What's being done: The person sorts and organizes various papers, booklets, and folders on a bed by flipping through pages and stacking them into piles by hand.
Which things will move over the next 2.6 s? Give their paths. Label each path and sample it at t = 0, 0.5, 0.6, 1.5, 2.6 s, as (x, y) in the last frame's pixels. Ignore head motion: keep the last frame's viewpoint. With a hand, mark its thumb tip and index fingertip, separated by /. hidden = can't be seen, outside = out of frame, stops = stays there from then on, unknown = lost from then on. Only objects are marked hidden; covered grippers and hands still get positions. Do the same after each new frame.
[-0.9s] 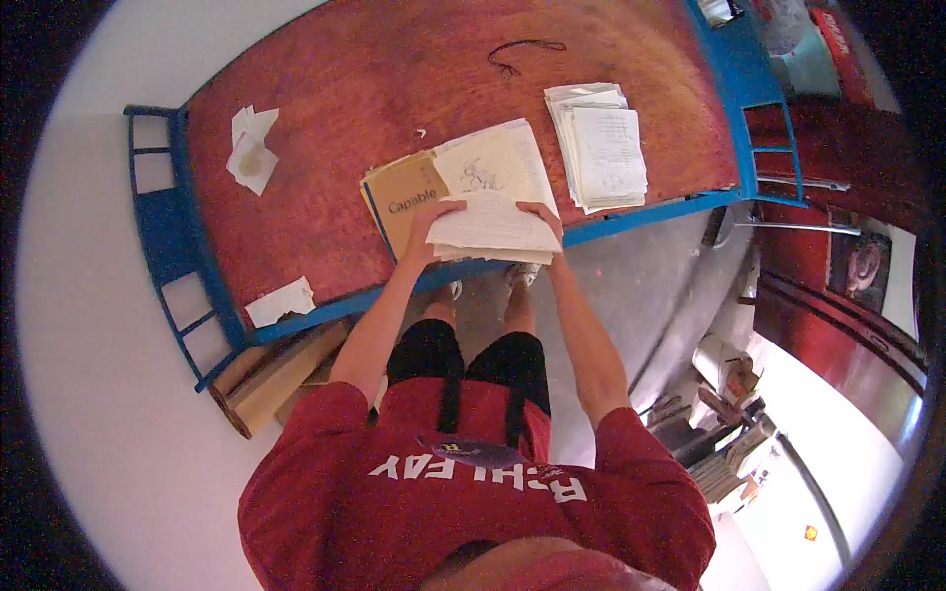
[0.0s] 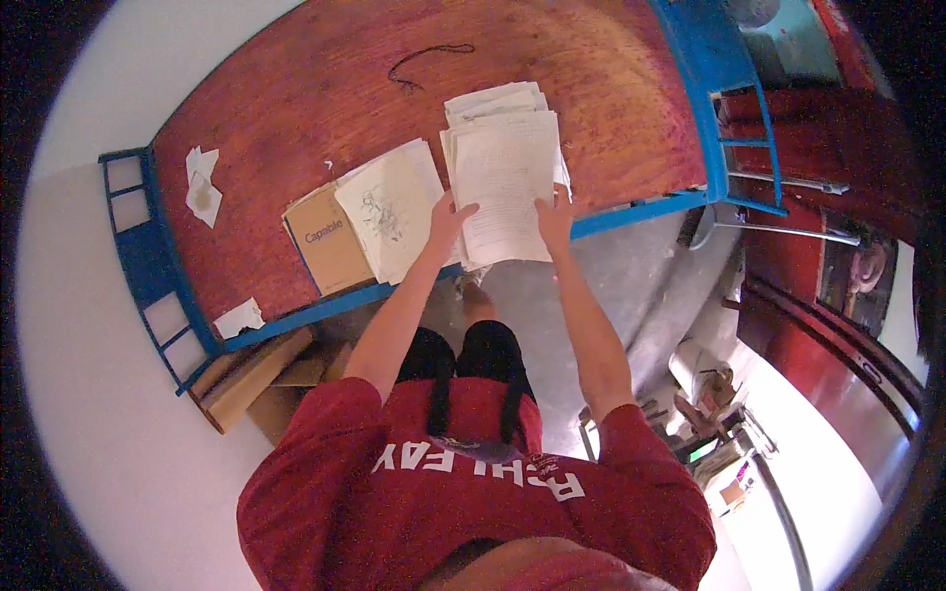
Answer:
bundle of white papers: (504, 189) (519, 165) stops
left hand: (477, 208)/(473, 194) (415, 245)/(416, 236) (384, 265)/(386, 257) (237, 310)/(241, 304) (204, 203)/(209, 204)
right hand: (536, 201)/(553, 185) (494, 205)/(500, 187) (467, 214)/(470, 199) (271, 263)/(281, 257) (221, 198)/(226, 187)

